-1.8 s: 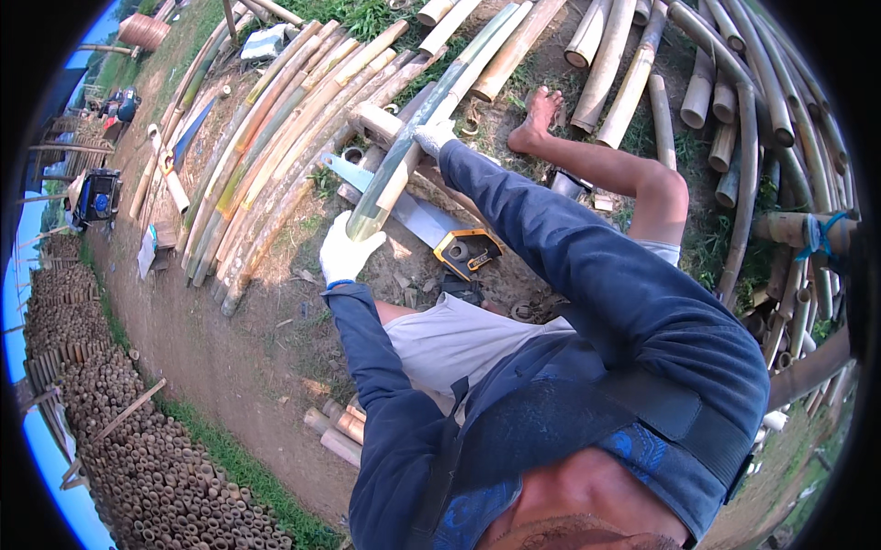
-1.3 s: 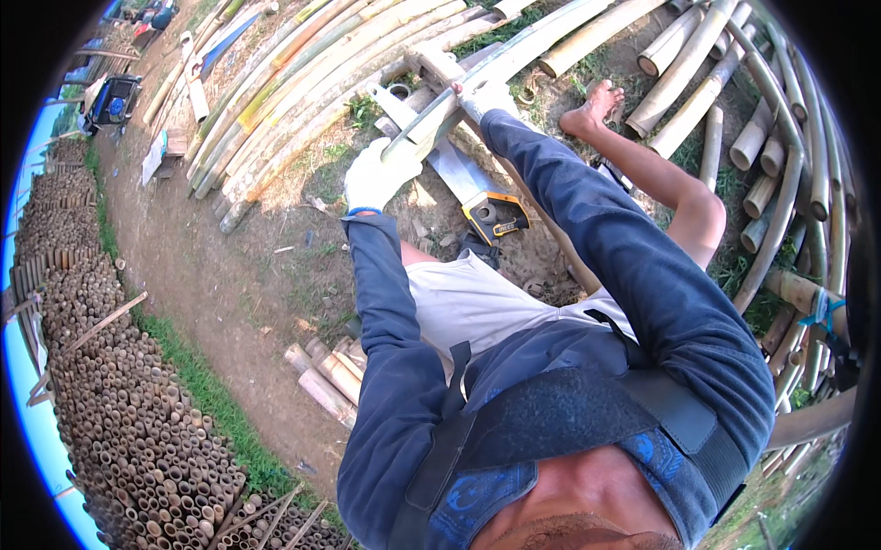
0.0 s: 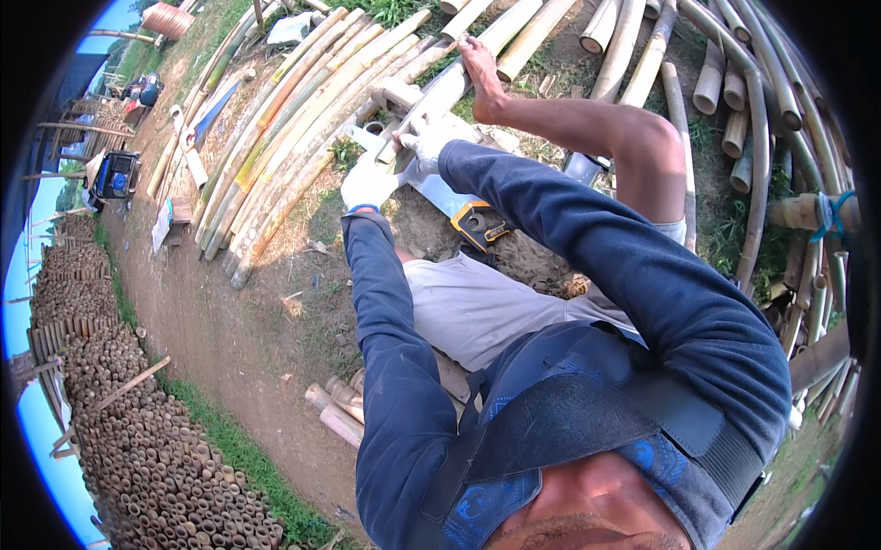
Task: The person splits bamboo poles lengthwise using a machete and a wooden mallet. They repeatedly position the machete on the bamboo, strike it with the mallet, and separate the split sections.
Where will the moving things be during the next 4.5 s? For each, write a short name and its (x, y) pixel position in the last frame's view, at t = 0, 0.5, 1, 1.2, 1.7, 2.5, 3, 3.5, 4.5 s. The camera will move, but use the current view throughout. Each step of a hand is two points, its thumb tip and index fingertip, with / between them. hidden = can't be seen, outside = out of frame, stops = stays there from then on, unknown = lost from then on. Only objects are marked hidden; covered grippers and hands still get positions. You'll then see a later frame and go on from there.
green bamboo pole: (454, 82) (431, 105) (431, 110) (431, 110) (442, 93) stops
thin bamboo measuring strip: (443, 80) (423, 103) (423, 103) (423, 103) hidden hidden hidden hidden hidden
hand saw with yellow and black handle: (440, 192) (446, 192) (456, 202) (491, 202) (464, 165) (370, 150) (418, 175) (480, 206) (418, 183)
left hand: (405, 174)/(378, 151) (353, 207)/(332, 203) (331, 213)/(328, 213) (329, 205)/(324, 204) (385, 197)/(349, 180) (384, 206)/(357, 181) (383, 205)/(356, 180) (384, 207)/(360, 182) (381, 208)/(352, 186)
right hand: (417, 159)/(399, 137) (496, 258)/(483, 233) (509, 269)/(495, 249) (572, 260)/(560, 235) (554, 219)/(550, 193) (417, 190)/(410, 164) (463, 210)/(453, 182) (529, 245)/(521, 215) (473, 235)/(463, 204)

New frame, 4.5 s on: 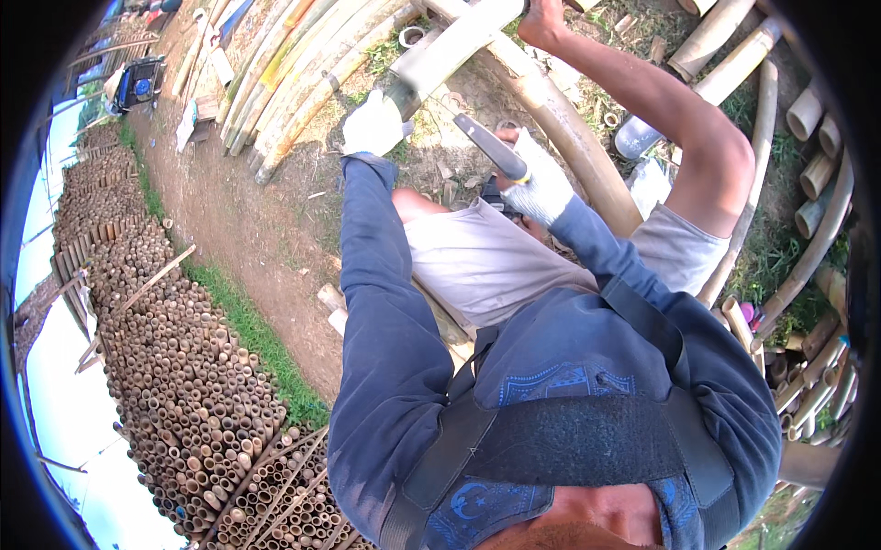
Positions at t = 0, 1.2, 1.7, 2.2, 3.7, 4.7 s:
green bamboo pole: (489, 16) (459, 46) (450, 52) (452, 49) (470, 38) (488, 18)
hand saw with yellow and black handle: (447, 113) (402, 75) (393, 76) (446, 106) (441, 108) (496, 158)
right hand: (499, 181)/(494, 145) (453, 133)/(452, 99) (445, 132)/(441, 97) (498, 173)/(496, 139) (488, 171)/(492, 131) (553, 236)/(544, 185)

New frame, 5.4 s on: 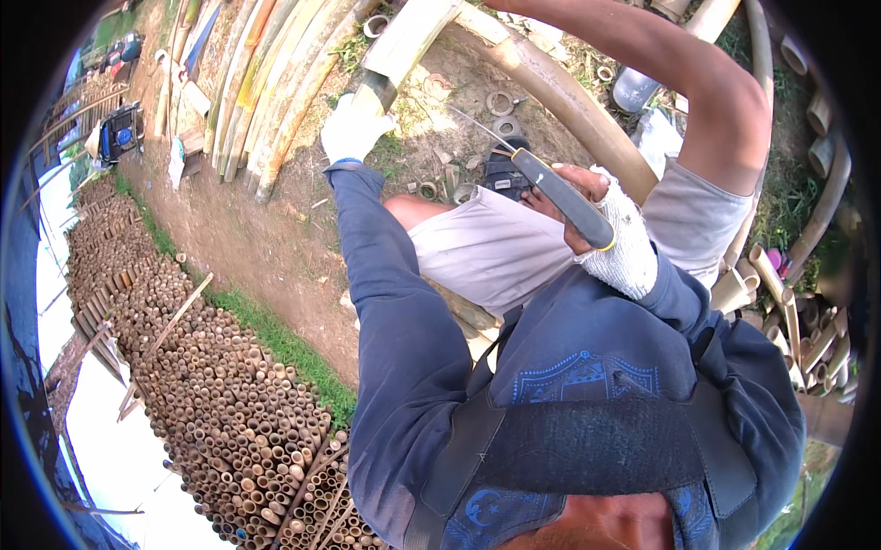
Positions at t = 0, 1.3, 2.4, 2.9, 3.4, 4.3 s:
green bamboo pole: (429, 11) outside (441, 6) (425, 33) (425, 32) (409, 44)
thin bamboo measuring strip: hidden outside (377, 28) (370, 48) stops
hand saw with yellow and black handle: (489, 133) (425, 107) (382, 77) (467, 124) (511, 148) (399, 85)
right hand: (541, 202)/(534, 148) (488, 161)/(470, 109) (454, 129)/(435, 90) (525, 182)/(513, 136) (574, 215)/(562, 174) (457, 140)/(442, 96)

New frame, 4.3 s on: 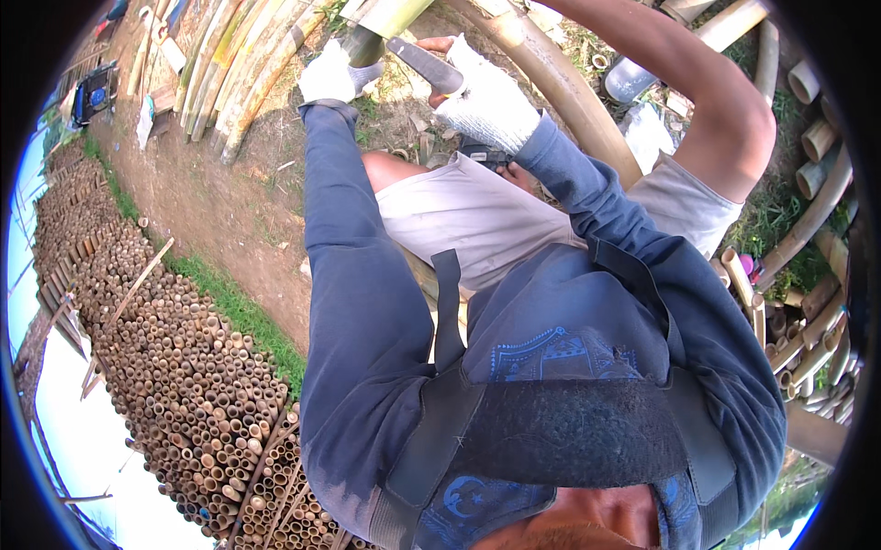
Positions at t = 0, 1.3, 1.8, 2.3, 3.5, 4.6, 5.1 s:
green bamboo pole: (402, 7) (424, 3) outside outside outside stops
thin bamboo measuring strip: (358, 8) (361, 10) outside outside outside outside outside
hand saw with yellow and black handle: (388, 43) (468, 88) (437, 78) (442, 71) (463, 43) (484, 58) (459, 60)
left hand: (381, 68)/(337, 49) (395, 78)/(368, 59) (382, 62)/(347, 39) (380, 65)/(356, 46) (407, 40)/(361, 11) (394, 33)/(365, 11) (399, 42)/(362, 9)
right hand: (441, 105)/(432, 58) (529, 164)/(530, 114) (493, 164)/(490, 114) (515, 150)/(511, 112) (537, 116)/(528, 74) (534, 135)/(534, 81) (503, 141)/(499, 86)

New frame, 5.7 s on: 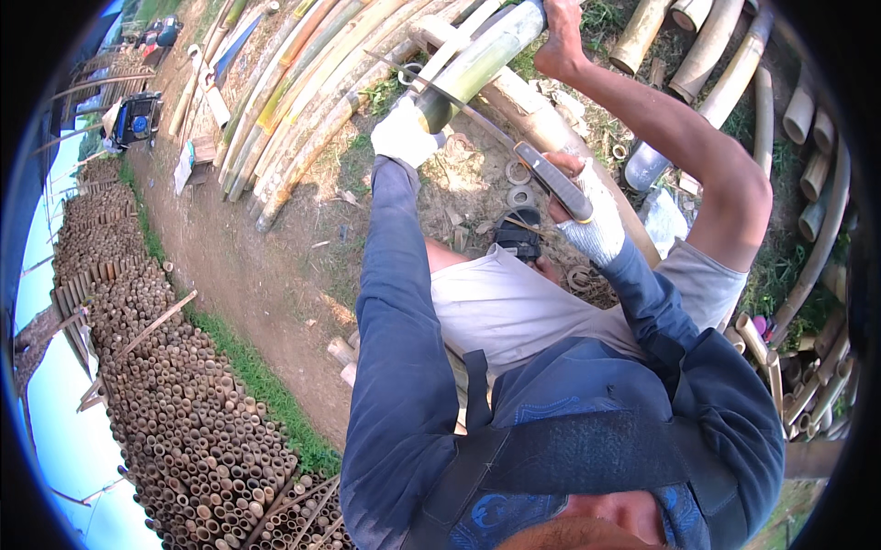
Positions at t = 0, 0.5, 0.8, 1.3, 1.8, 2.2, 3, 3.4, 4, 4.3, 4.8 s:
green bamboo pole: (507, 39) (495, 49) (482, 64) (476, 69) (478, 65) (474, 73) (451, 90) (458, 84) (459, 83) (469, 77) (468, 73)
thin bamboo measuring strip: (468, 27) (447, 51) (436, 65) (434, 69) (434, 64) (432, 75) (564, 98) stops
hand saw with yellow and black handle: (500, 135) (544, 189) (475, 132) (456, 114) (431, 94) (517, 165) (475, 127) (474, 132) (463, 125) (551, 207) (517, 172)
right hand: (555, 203)/(543, 157) (589, 252)/(583, 205) (527, 199)/(521, 158) (504, 181)/(499, 136) (475, 150)/(469, 111) (557, 225)/(552, 183) (528, 202)/(523, 158) (521, 195)/(515, 155) (509, 190)/(504, 150) (589, 277)/(591, 236) (552, 232)/(551, 194)

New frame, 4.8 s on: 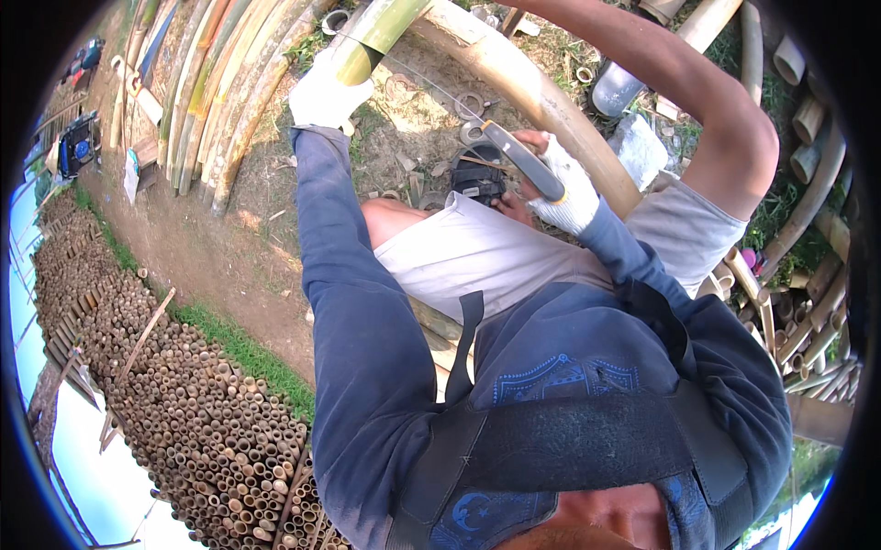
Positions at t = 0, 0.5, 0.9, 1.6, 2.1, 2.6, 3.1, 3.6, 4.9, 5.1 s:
green bamboo pole: (398, 10) (392, 15) (403, 2) outside outside outside outside outside (384, 220) (411, 252)
hand saw with yellow and black handle: (465, 110) (398, 65) (397, 65) (367, 52) (440, 92) (468, 105) stops
short green bamboo offcut: hidden hidden hidden hidden (351, 107) (338, 150) stops
left hand: (372, 82)/(340, 51) (372, 80)/(341, 50) (369, 83)/(340, 53) (363, 84)/(335, 53) (375, 107)/(343, 86) (407, 21)/outside (416, 52)/(392, 24) (421, 23)/outside (395, 286)/(361, 283) (421, 309)/(387, 308)
right hand: (512, 174)/(506, 132) (448, 123)/(443, 82) (440, 113)/(434, 78) (401, 104)/(397, 64) (512, 187)/(496, 149) (542, 208)/(538, 179) (560, 202)/(560, 172) (562, 143)/(583, 111) stops

